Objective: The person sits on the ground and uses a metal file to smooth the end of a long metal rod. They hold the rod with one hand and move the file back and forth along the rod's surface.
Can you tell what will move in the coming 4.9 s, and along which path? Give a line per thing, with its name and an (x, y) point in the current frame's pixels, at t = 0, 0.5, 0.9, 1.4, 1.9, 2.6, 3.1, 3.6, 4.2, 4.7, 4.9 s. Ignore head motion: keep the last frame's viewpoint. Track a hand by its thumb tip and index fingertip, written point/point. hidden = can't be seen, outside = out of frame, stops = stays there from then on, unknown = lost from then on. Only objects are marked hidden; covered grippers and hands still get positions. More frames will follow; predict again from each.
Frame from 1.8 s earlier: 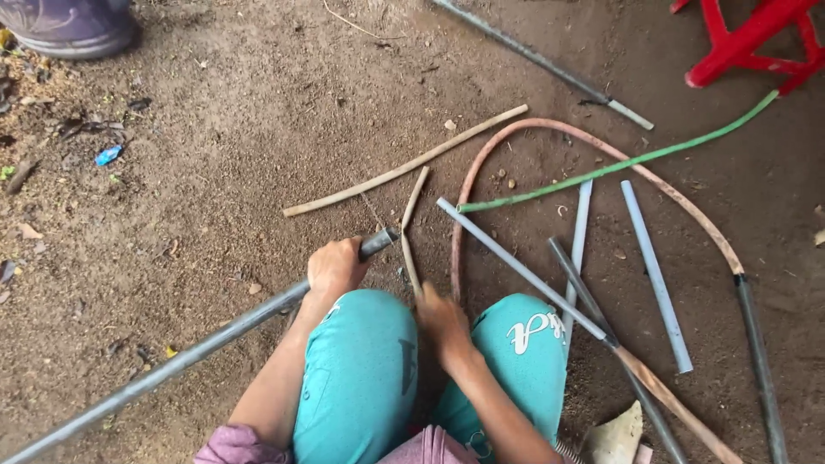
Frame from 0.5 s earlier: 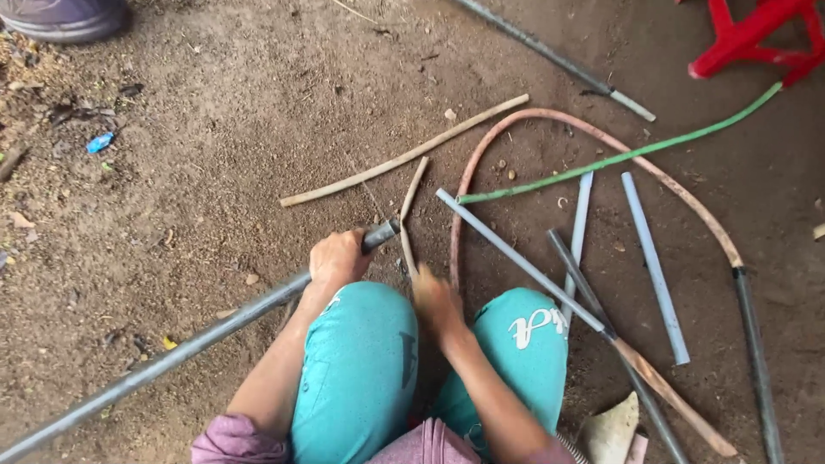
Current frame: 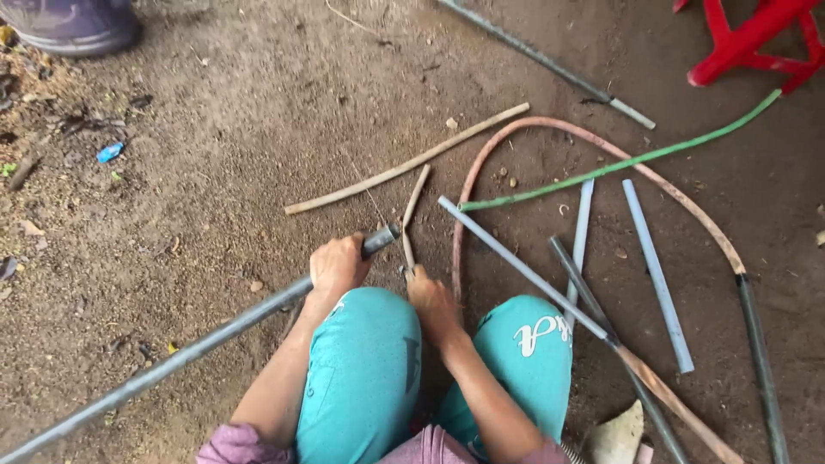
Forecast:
long grey pipe: (200, 347) (204, 343) (203, 343) (205, 346) (205, 351) (209, 354) (211, 354) (210, 348) (216, 359) (194, 336) (195, 346)
thin metal saw blade (file): (373, 204) (390, 232) (389, 231) (385, 226) (371, 200) (371, 207) (371, 206) (387, 238) (377, 210) (367, 208) (377, 222)
left hand: (367, 259)/(362, 247) (371, 267)/(362, 255) (371, 266)/(363, 255) (371, 265)/(363, 255) (374, 267)/(368, 258) (376, 270)/(369, 264) (375, 271)/(369, 266) (375, 273)/(367, 268) (385, 280)/(379, 269) (356, 248)/(345, 241) (355, 255)/(348, 245)
right hand: (404, 285)/(410, 273) (417, 312)/(419, 311) (410, 310)/(417, 298) (414, 305)/(414, 304) (400, 279)/(405, 282) (410, 297)/(415, 282) (407, 288)/(410, 285) (415, 305)/(418, 301) (414, 305)/(421, 306) (401, 285)/(406, 287) (409, 295)/(413, 299)

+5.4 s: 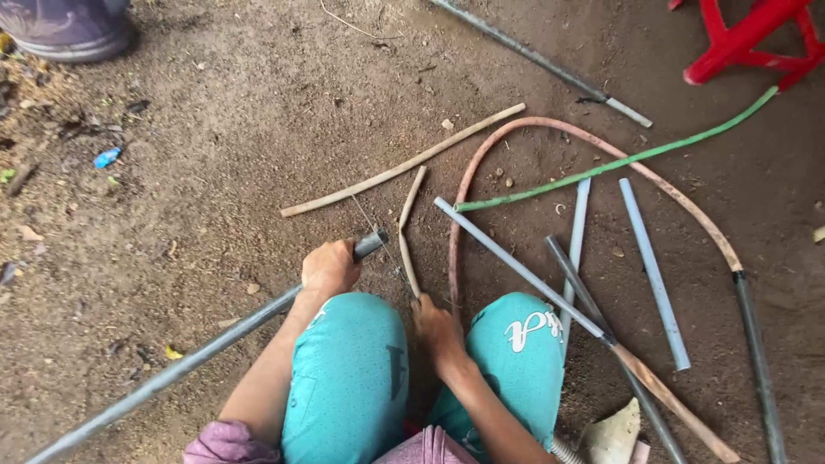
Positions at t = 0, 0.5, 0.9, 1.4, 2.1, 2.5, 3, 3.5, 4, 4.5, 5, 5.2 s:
thin metal saw blade (file): (380, 238) (370, 215) (369, 209) (376, 220) (368, 208) (370, 205) (374, 224) (378, 234) (361, 205) (361, 206) (378, 236) (363, 209)
right hand: (411, 304)/(414, 300) (408, 301)/(407, 287) (404, 290)/(409, 285) (412, 302)/(414, 289) (407, 290)/(410, 290) (409, 280)/(403, 279) (406, 299)/(407, 297) (409, 304)/(411, 308) (396, 295)/(400, 278) (399, 279)/(398, 268) (396, 297)/(403, 289) (386, 272)/(397, 271)

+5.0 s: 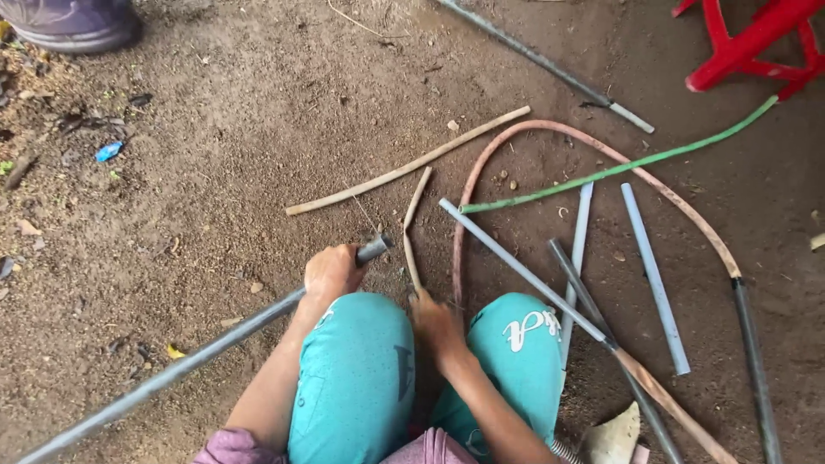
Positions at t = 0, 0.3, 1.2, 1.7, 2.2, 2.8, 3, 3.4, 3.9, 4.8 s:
long grey pipe: (204, 354) (215, 354) (207, 350) (207, 350) (209, 355) (198, 346) (185, 334) (167, 315) (173, 300) (177, 297)
thin metal saw blade (file): (380, 237) (366, 210) (384, 238) (372, 222) (361, 199) (399, 181) (407, 185) (396, 184) (385, 184) (376, 193)
left hand: (361, 274)/(358, 266) (363, 277)/(359, 268) (363, 269)/(360, 259) (364, 272)/(360, 263) (366, 273)/(363, 263) (362, 256)/(354, 242) (351, 242)/(338, 234) (358, 220)/(349, 215) (345, 213)/(342, 206) (338, 204)/(338, 205)
right hand: (397, 299)/(404, 291) (388, 273)/(398, 273) (408, 302)/(412, 302) (399, 297)/(405, 286) (394, 276)/(400, 273) (419, 273)/(420, 268) (435, 278)/(436, 267) (432, 274)/(428, 273) (427, 268)/(427, 261) (415, 267)/(419, 260)

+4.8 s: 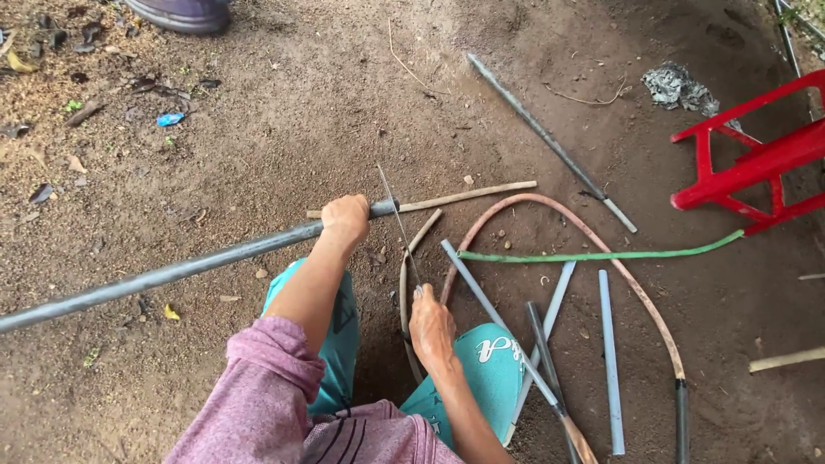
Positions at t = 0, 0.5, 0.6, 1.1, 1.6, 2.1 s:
thin metal saw blade (file): (398, 223) (400, 209) (402, 201) (407, 182) (403, 213) (402, 204)
left hand: (361, 223)/(360, 223) (364, 220)/(365, 223) (368, 221)/(369, 224) (379, 226)/(377, 225) (369, 232)/(365, 228) (372, 228)/(367, 224)
right hand: (415, 294)/(418, 290) (412, 279)/(414, 277) (414, 270)/(417, 266) (417, 265)/(422, 256) (415, 288)/(416, 281) (417, 288)/(419, 283)

